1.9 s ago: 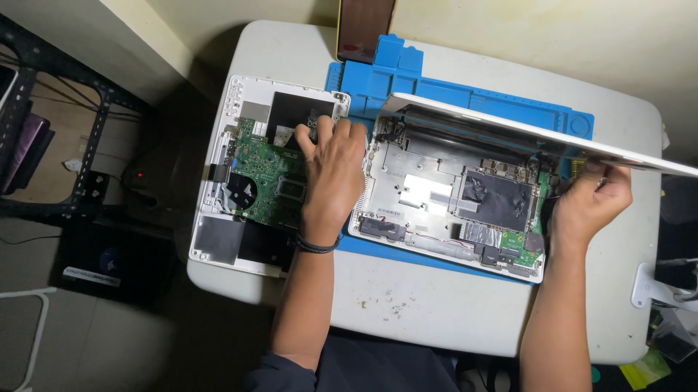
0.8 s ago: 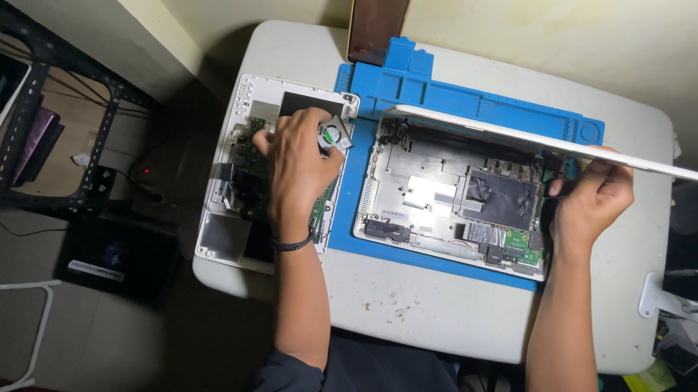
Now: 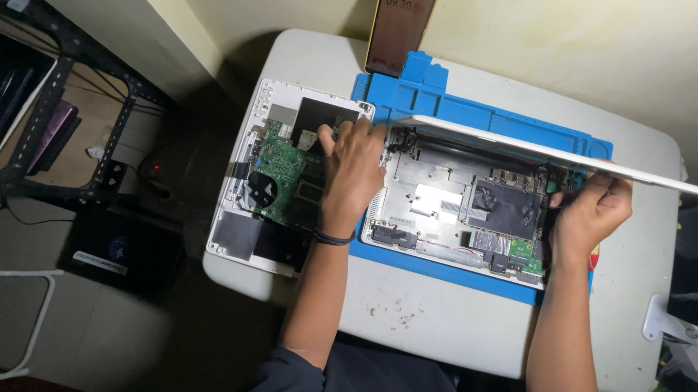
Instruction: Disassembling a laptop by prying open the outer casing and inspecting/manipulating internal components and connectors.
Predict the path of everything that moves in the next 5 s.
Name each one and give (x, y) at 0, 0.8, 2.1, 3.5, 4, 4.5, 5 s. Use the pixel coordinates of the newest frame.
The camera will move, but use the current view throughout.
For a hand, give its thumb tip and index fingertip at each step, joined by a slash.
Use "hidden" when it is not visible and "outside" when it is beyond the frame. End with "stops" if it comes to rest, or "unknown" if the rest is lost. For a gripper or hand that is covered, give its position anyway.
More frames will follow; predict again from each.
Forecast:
white ASUS laptop: (480, 180) (478, 175) (484, 174) (484, 177) (480, 168) (482, 143) (480, 143)
small silver cooling fan: hidden hidden (328, 128) (306, 126) stops
left hand: (375, 166)/(383, 138) (359, 151)/(378, 128) (312, 138)/(327, 120) (434, 225)/(446, 185) (431, 230)/(444, 193) (432, 230)/(444, 195) (438, 222)/(442, 188)
right hand: (608, 167)/(593, 174) (603, 173)/(592, 181) (607, 170)/(593, 187) (542, 191)/(538, 192) (500, 165)/(509, 154) (495, 138)/(512, 127) (494, 155)/(510, 139)

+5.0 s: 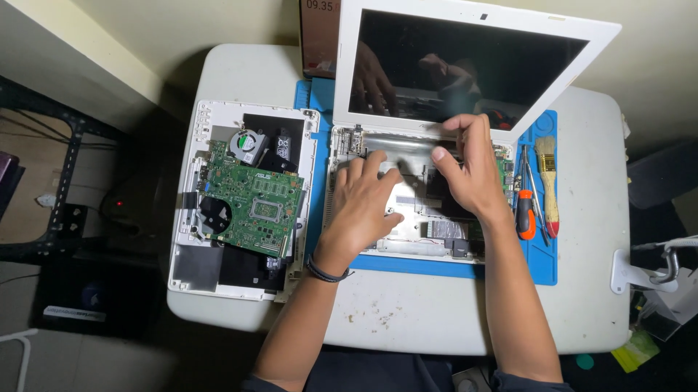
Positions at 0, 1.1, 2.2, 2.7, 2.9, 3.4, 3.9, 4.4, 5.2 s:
left hand: (397, 219)/(395, 185) (423, 171)/(418, 168) (413, 167)/(409, 153) (422, 172)/(421, 161) (424, 169)/(422, 156) stops
right hand: (435, 146)/(449, 127) (415, 176)/(428, 130) (418, 170)/(415, 155) (426, 164)/(425, 159) (423, 169)/(427, 161) (424, 165)/(428, 157) (425, 168)/(432, 160) (427, 170)/(436, 162) (426, 169)/(430, 158)

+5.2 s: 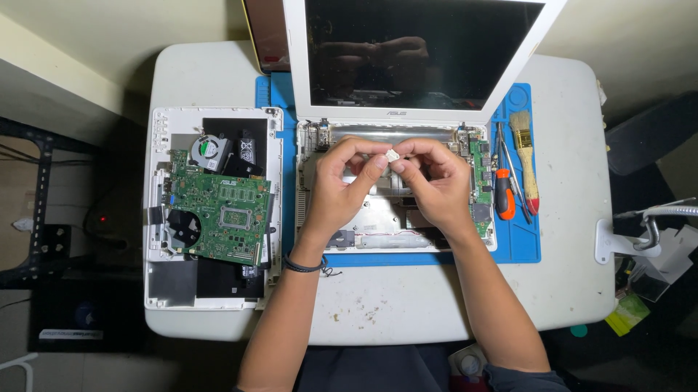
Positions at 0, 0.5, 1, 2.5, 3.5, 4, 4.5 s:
small white plastic hinge piece: (392, 156) (392, 153) (471, 129) (461, 124) (463, 125) (431, 140) (393, 157)
left hand: (387, 157)/(389, 146) (388, 157)/(388, 145) (391, 188)/(393, 168) (391, 193)/(395, 173) (390, 193)/(394, 174) (397, 182)/(396, 166) (391, 158)/(396, 155)
right hand: (391, 160)/(395, 148) (388, 158)/(391, 153) (478, 139)/(478, 139) (466, 128)/(465, 123) (463, 133)/(470, 128) (436, 142)/(437, 142) (396, 159)/(392, 156)

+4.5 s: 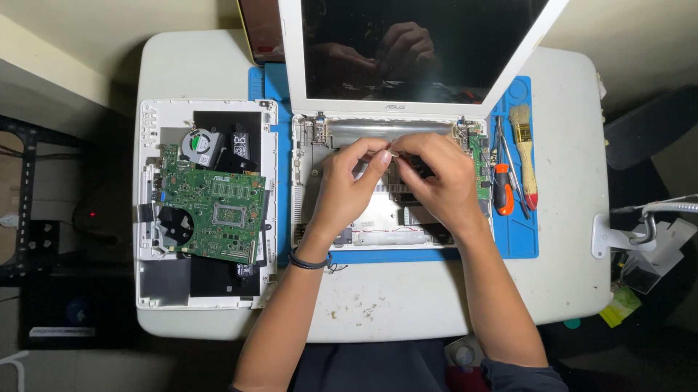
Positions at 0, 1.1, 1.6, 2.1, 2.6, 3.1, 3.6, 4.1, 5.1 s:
small white plastic hinge piece: (392, 152) (400, 150) (465, 121) (469, 118) (464, 121) (463, 121) (466, 117) (370, 171) (420, 152)
left hand: (390, 154)/(394, 151) (393, 156)/(394, 149) (398, 174)/(398, 158) (398, 177)/(400, 160) (399, 179)/(400, 161) (400, 180)/(400, 163) (370, 156)/(384, 144) (346, 151)/(361, 140) (360, 168)/(380, 159)
right hand: (394, 155)/(391, 151) (398, 151)/(400, 144) (470, 123)/(469, 118) (471, 122)/(469, 113) (464, 124)/(462, 116) (466, 127)/(464, 118) (469, 123)/(468, 118) (378, 176)/(369, 169) (421, 158)/(420, 149)

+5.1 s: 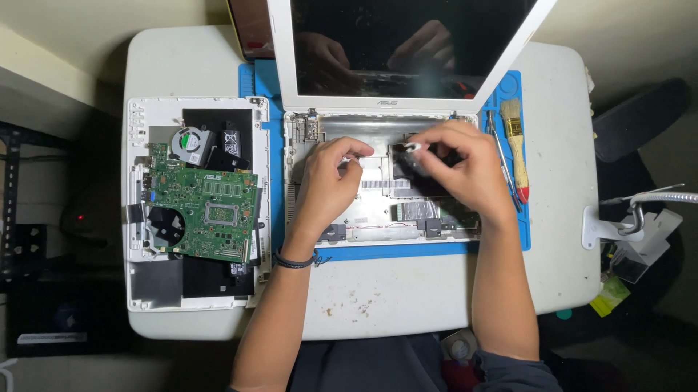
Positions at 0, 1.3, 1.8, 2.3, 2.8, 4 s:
small white plastic hinge piece: (413, 147) (456, 117) (454, 116) (454, 114) (453, 113) (466, 112)
right hand: (414, 153)/(413, 144) (459, 121)/(456, 114) (456, 119)/(458, 116) (456, 120)/(463, 116) (460, 117)/(464, 121) (473, 114)/(472, 118)

